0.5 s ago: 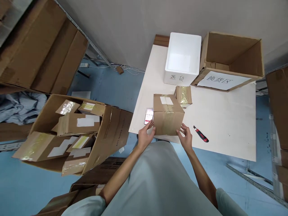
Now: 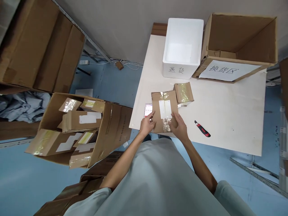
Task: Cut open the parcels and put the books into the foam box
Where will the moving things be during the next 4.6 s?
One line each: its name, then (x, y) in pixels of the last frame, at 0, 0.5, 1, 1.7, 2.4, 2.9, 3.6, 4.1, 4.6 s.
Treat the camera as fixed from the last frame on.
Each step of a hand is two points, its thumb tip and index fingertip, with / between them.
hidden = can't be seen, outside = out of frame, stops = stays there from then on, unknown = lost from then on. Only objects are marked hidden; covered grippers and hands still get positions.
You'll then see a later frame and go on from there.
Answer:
large taped cardboard parcel: (165, 112) (165, 111) (165, 111) (166, 111) (171, 110) stops
small flat taped cardboard parcel: (184, 94) (182, 93) (187, 92) (216, 95) (198, 111) stops
medium taped cardboard parcel: (82, 121) (82, 121) (82, 121) (82, 121) (82, 121) (82, 121) (78, 124) (87, 123) (76, 125)
left hand: (155, 122)/(155, 111) (163, 118)/(163, 107) (163, 118)/(165, 107) (164, 119)/(164, 108) (164, 116)/(160, 107) (130, 119)/(124, 112) (72, 131)/(67, 128) (76, 133)/(73, 129) (62, 132)/(56, 131)
right hand: (169, 122)/(172, 112) (178, 90)/(189, 82) (180, 90)/(197, 85) (221, 98)/(234, 95) (188, 118)/(200, 119) (138, 113)/(144, 102) (71, 132)/(77, 125) (85, 127)/(90, 123) unknown

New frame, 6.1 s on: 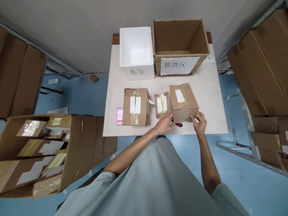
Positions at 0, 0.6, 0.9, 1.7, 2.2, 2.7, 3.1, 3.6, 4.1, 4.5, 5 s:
large taped cardboard parcel: (136, 107) (136, 107) (139, 106) (167, 84) (164, 88) (159, 93) (161, 92) (164, 89) (167, 77) (167, 77) (166, 88)
small flat taped cardboard parcel: (162, 104) (162, 104) (161, 104) (185, 86) (182, 88) (178, 98) (179, 95) (202, 71) (156, 91) (138, 117) (148, 117)
medium taped cardboard parcel: (184, 103) (181, 107) (179, 105) (201, 89) stops
left hand: (174, 124)/(176, 112) (130, 112)/(121, 107) (135, 111)/(132, 109) (165, 88)/(158, 87) (161, 102)/(153, 100) (154, 106)/(147, 105) (159, 112)/(158, 102) (160, 108)/(162, 100) (138, 93)/(139, 89) (128, 112)/(133, 116) (158, 103)/(155, 98)
right hand: (192, 115)/(193, 111) (192, 115)/(189, 112) (183, 110)/(184, 106) (206, 94)/(207, 92) (179, 77)/(184, 68) (170, 91)/(177, 83) (170, 104)/(180, 95) (191, 82)/(211, 64) (159, 106)/(163, 81) (147, 128)/(139, 116) (176, 101)/(178, 101)

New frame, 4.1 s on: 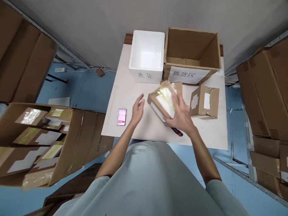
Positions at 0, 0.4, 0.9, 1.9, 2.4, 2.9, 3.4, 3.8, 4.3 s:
large taped cardboard parcel: (176, 90) (176, 90) (173, 98) (189, 93) stops
small flat taped cardboard parcel: (164, 103) (141, 123) (150, 125) (150, 125) (151, 125) (145, 118) (141, 124) (141, 127) (139, 126)
left hand: (145, 100)/(146, 96) (131, 117)/(135, 120) (162, 110)/(160, 105) (177, 107)/(180, 100) (140, 119)/(135, 115) (136, 122)/(135, 115) (136, 129)/(136, 123) (136, 130)/(137, 124) (138, 124)/(136, 113)
right hand: (164, 117)/(172, 93) (147, 134)/(141, 121) (180, 111)/(182, 111) (195, 110)/(197, 108) (161, 132)/(163, 129) (157, 125)/(158, 123) (154, 128)/(159, 127) (154, 131)/(156, 129) (152, 122)/(157, 118)

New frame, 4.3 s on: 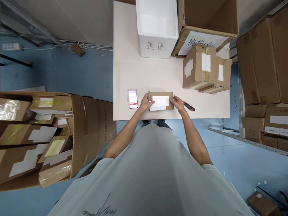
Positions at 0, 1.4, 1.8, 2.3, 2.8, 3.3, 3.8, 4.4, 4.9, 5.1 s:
large taped cardboard parcel: (200, 67) (200, 67) (200, 67) (200, 67) (200, 67) (200, 67) (200, 67) (200, 67) (197, 67) (191, 65)
small flat taped cardboard parcel: (161, 101) (167, 103) (168, 100) (168, 101) (168, 97) (173, 104) (176, 103) (182, 98) stops
medium taped cardboard parcel: (221, 74) (221, 74) (221, 74) (221, 74) (221, 74) (221, 74) (221, 74) (221, 74) (218, 72) (213, 69)
left hand: (154, 102)/(149, 92) (153, 114)/(152, 108) (155, 111)/(153, 107) (155, 103)/(153, 104) (156, 92)/(152, 97) (159, 106)/(156, 106) (160, 106)/(158, 105) (169, 91)/(163, 84) (194, 78)/(190, 73) (188, 77)/(183, 72)
right hand: (169, 98)/(171, 95) (173, 112)/(173, 108) (175, 108)/(173, 106) (174, 100)/(175, 104) (173, 90)/(176, 97) (178, 103)/(177, 105) (179, 103)/(180, 106) (210, 90)/(208, 89) (217, 83)/(217, 83) (212, 80)/(213, 80)

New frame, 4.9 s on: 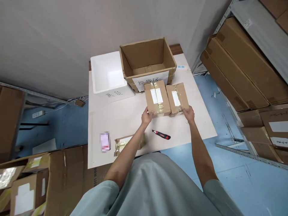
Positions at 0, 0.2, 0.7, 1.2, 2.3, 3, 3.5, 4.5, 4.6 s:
large taped cardboard parcel: (157, 98) (150, 99) stops
small flat taped cardboard parcel: (127, 144) (127, 144) (127, 144) (122, 149) (120, 149) (122, 148) (132, 144) stops
medium taped cardboard parcel: (177, 98) (170, 97) stops
red and black utility knife: (162, 134) (162, 134) (162, 134) (156, 136) (129, 147) (147, 142) (157, 138) (148, 146) (148, 146)
left hand: (154, 111)/(151, 106) (147, 112)/(144, 107) (126, 130)/(124, 126) (119, 150)/(118, 143) (122, 147)/(124, 143) (121, 148)/(123, 143) (124, 148)/(126, 143) (143, 141)/(145, 137) (143, 141)/(145, 137)
right hand: (182, 107)/(185, 105) (176, 105)/(180, 103) (162, 131)/(168, 126) (155, 139)/(157, 132) (123, 149)/(127, 146) (142, 143)/(144, 142) (154, 139)/(153, 138) (148, 147)/(149, 143) (148, 147)/(149, 143)

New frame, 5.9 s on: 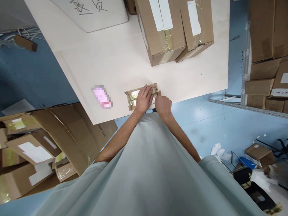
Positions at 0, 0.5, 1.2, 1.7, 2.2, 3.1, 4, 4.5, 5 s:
small flat taped cardboard parcel: (141, 97) (142, 97) (142, 94) (150, 89) (135, 90) (147, 92) stops
red and black utility knife: hidden hidden (172, 99) (178, 90) (172, 93) (158, 97) (139, 108) (138, 109) (139, 105)
left hand: (154, 95)/(154, 88) (153, 95)/(153, 88) (156, 100)/(157, 81) (146, 104)/(139, 78) (148, 100)/(137, 73) (143, 106)/(127, 86) (130, 95)/(130, 93) (131, 93)/(131, 93) (130, 91)/(132, 90)
right hand: (159, 98)/(158, 90) (160, 105)/(159, 102) (171, 96)/(168, 97) (176, 83)/(173, 83) (170, 89)/(167, 87) (157, 98)/(156, 92) (136, 109)/(138, 102) (139, 114)/(141, 109) (141, 108)/(140, 102)

